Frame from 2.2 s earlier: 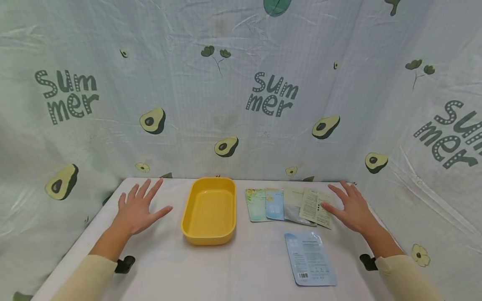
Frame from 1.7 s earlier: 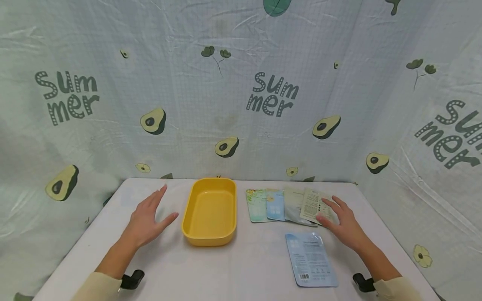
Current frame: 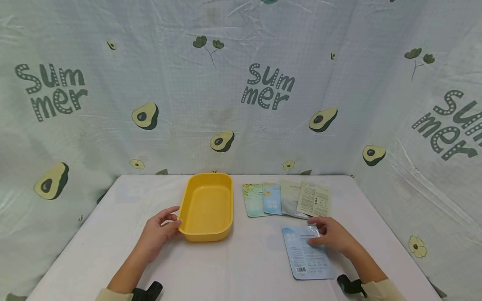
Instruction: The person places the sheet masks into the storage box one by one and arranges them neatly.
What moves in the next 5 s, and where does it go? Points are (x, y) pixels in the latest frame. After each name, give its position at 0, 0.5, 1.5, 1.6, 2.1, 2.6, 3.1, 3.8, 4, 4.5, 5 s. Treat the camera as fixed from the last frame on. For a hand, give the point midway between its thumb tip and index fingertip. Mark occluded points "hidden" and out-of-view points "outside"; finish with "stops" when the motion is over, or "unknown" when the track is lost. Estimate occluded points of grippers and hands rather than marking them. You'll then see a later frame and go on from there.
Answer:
light blue sheet mask packet: (307, 253) (307, 253) (305, 255) (304, 255) (302, 255) (301, 253) (295, 253) (283, 247) (279, 244) (269, 237) (255, 227)
right hand: (304, 233) (304, 235) (302, 237) (303, 237) (301, 236) (298, 236) (291, 233) (280, 227) (276, 225) (268, 219) (257, 209)

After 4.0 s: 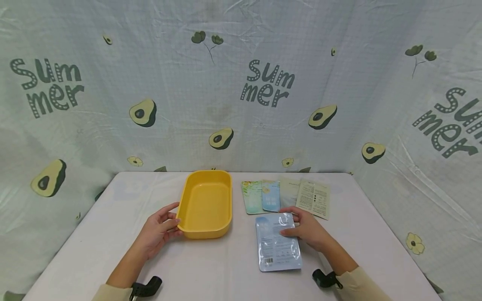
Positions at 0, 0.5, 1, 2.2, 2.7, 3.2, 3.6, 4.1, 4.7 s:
light blue sheet mask packet: (278, 242) (268, 235) (254, 225) (218, 207) (209, 203) (208, 205) (208, 206) stops
right hand: (276, 223) (267, 216) (256, 207) (222, 191) (213, 187) (209, 187) (208, 190) (211, 192) (216, 192)

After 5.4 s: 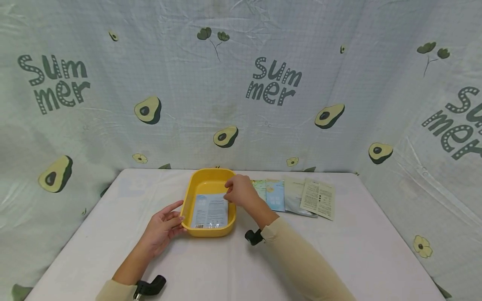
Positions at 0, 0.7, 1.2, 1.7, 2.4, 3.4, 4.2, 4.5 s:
right hand: (221, 193) (237, 195) (251, 195) (268, 196) (293, 191) (315, 188) (324, 186) (325, 187)

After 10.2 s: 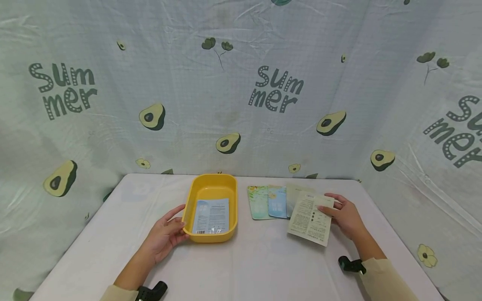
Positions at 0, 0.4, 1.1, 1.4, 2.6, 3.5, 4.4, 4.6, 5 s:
cream sheet mask packet with black print: (311, 218) (307, 223) (294, 229) (287, 230) (266, 224) (246, 213) (228, 206) (224, 205) (219, 204)
right hand: (318, 200) (314, 204) (299, 209) (293, 208) (270, 202) (251, 191) (234, 184) (232, 183) (227, 183)

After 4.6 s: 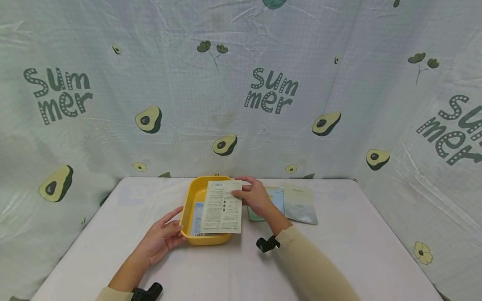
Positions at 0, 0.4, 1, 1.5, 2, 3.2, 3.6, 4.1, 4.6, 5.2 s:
cream sheet mask packet with black print: (222, 207) (216, 205) (211, 205) (210, 208) (211, 211) (210, 213) stops
right hand: (230, 185) (224, 185) (217, 184) (215, 187) (218, 191) (220, 193) (223, 193) (233, 195) (243, 198) (257, 202)

